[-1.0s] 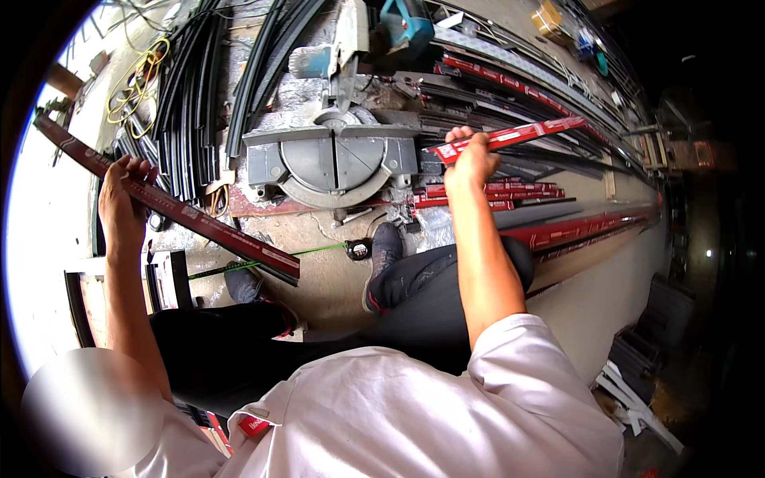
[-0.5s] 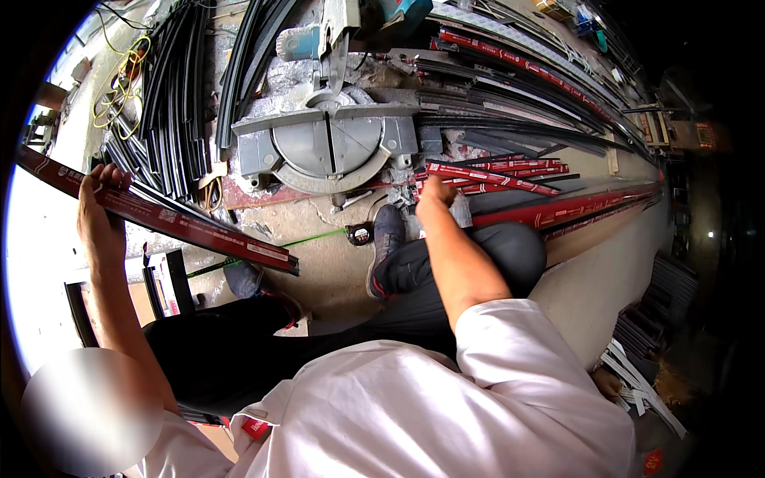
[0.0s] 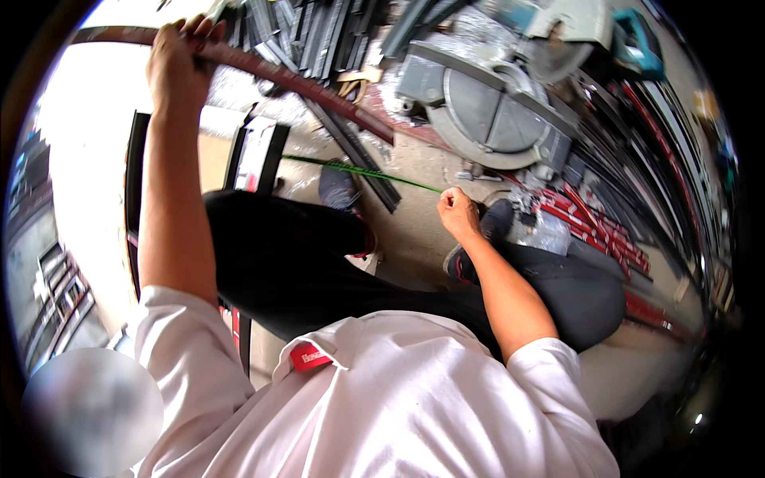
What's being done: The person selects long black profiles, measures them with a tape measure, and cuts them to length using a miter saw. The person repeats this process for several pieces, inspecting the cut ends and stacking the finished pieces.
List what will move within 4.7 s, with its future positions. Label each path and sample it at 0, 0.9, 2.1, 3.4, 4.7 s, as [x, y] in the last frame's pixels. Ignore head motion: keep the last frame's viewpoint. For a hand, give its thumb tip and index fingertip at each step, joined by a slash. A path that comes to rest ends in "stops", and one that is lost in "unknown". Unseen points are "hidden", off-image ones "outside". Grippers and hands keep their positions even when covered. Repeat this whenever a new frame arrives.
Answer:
long dark red wrapped profile: [233, 57] [209, 81] [224, 85] [236, 83] [190, 88]
tape measure with green blade: [382, 176] [367, 175] [380, 97] [397, 119] [388, 113]
left hand: [172, 30]/[186, 20] [129, 66]/[143, 61] [122, 73]/[136, 65] stops
right hand: [442, 200]/[443, 199] [411, 190]/[414, 172] [442, 161]/[445, 150] [460, 204]/[470, 192] [426, 200]/[440, 184]

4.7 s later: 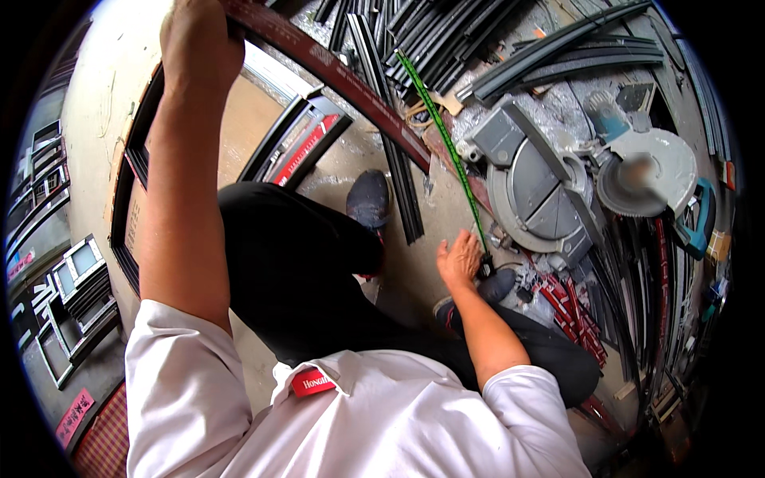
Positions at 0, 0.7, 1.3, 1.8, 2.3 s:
long dark red wrapped profile: [281, 33] [235, 40] [238, 41] [255, 37] [279, 36]
black profile with red label film: [393, 141] [393, 141] [393, 141] [378, 85] [396, 108]
right hand: [444, 243]/[463, 234] [408, 222]/[423, 208] [408, 219]/[425, 202] [416, 218]/[430, 202] [440, 216]/[448, 212]

